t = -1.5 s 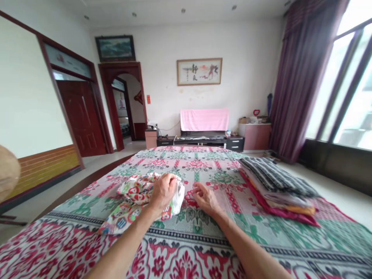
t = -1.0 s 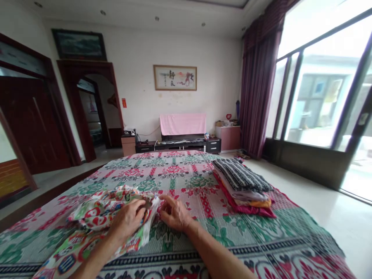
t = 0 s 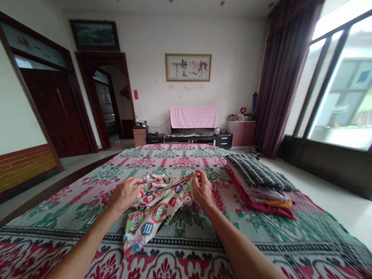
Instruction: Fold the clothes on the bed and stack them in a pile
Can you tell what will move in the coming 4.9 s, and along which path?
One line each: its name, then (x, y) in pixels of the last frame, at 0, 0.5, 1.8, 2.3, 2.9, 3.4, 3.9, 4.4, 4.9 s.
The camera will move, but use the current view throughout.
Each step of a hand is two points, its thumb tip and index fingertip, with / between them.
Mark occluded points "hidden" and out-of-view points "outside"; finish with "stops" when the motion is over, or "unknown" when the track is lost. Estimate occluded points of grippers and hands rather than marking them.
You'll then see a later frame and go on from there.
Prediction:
white T-shirt with colorful cartoon print: (157, 201) (154, 203) (162, 196) (169, 173) (165, 191) (164, 167) (176, 161) (171, 181) (171, 178)
left hand: (141, 185)/(142, 184) (127, 200)/(137, 194) (122, 192)/(126, 181) (127, 175)/(134, 168) (118, 178)/(125, 168) (122, 156)/(123, 152) (129, 161)/(131, 158) (145, 209)/(143, 206) (133, 189)/(133, 193)
right hand: (196, 176)/(194, 172) (185, 193)/(181, 186) (173, 205)/(167, 206) (221, 130)/(220, 134) (198, 124)/(197, 125) (195, 115)/(193, 115) unknown

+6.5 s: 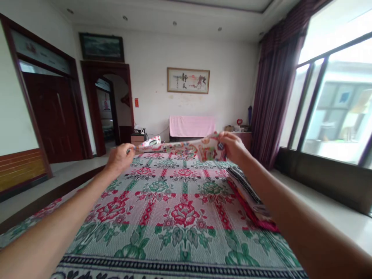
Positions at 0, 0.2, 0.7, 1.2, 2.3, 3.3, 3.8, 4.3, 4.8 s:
white T-shirt with colorful cartoon print: (183, 147) (176, 183) (173, 192) (171, 201) (171, 202) (172, 187) (171, 188) (171, 188) (171, 197)
left hand: (134, 150)/(135, 148) (134, 190)/(137, 190) (129, 201)/(132, 199) (124, 208)/(125, 211) (121, 218)/(126, 217) (132, 193)/(132, 190) (128, 202)/(127, 193) (128, 196)/(131, 193) (125, 206)/(130, 200)
right hand: (218, 138)/(221, 138) (209, 189)/(210, 188) (206, 217)/(203, 215) (213, 238)/(207, 237) (215, 202)/(217, 207) (201, 188)/(199, 189) (207, 199)/(206, 193) (209, 202)/(207, 196) (220, 217)/(212, 212)

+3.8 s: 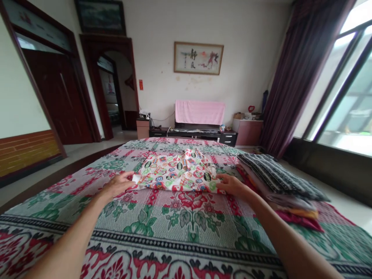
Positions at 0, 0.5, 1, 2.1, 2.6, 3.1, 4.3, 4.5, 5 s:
white T-shirt with colorful cartoon print: (177, 172) (177, 172) (178, 181) (177, 186) (177, 186) (177, 187) (180, 201) stops
left hand: (135, 182)/(134, 174) (135, 177)/(138, 174) (132, 186)/(137, 180) (134, 191)/(137, 188) unknown
right hand: (216, 185)/(214, 179) (218, 188)/(215, 182) (230, 203)/(221, 198) (227, 204)/(224, 203) (219, 186)/(228, 194) (219, 192)/(220, 190) (235, 208)/(239, 210) (222, 178)/(224, 181) (205, 167)/(206, 165)

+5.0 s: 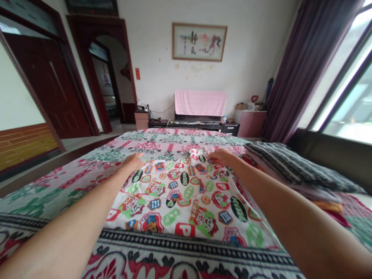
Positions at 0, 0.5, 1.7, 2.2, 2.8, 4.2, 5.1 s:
white T-shirt with colorful cartoon print: (183, 195) (179, 196) (179, 201) (180, 202) (181, 203) (180, 202) (187, 192)
left hand: (142, 165)/(144, 157) (143, 163)/(144, 160) (136, 177)/(140, 177) (136, 174)/(139, 174) (132, 172)/(129, 176) (134, 180)/(125, 183) (128, 194)/(114, 198)
right hand: (208, 157)/(210, 155) (205, 156)/(208, 155) (217, 195)/(213, 185) (216, 170)/(217, 175) (218, 180)/(223, 185) (223, 174)/(226, 176) (145, 178)/(141, 171)

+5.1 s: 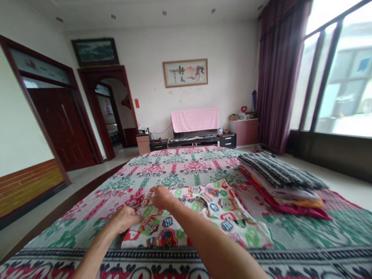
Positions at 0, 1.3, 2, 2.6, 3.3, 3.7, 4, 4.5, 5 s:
white T-shirt with colorful cartoon print: (195, 209) (199, 219) (200, 218) (194, 218) (199, 219) (207, 219) (205, 221) (211, 220) (213, 220)
left hand: (143, 218)/(132, 222) (182, 216)/(176, 216) (169, 218)/(157, 227) (168, 227)/(161, 232) (173, 214)/(174, 210) (195, 222)/(195, 215) (179, 213)/(177, 211) (188, 214)/(186, 208) (199, 233)/(198, 214)
right hand: (156, 200)/(151, 195) (181, 184)/(181, 187) (184, 192)/(178, 185) (174, 196)/(170, 194) (183, 184)/(183, 183) (197, 183)/(196, 185) (195, 193)/(195, 186) (209, 197)/(200, 180) (218, 197)/(213, 191)

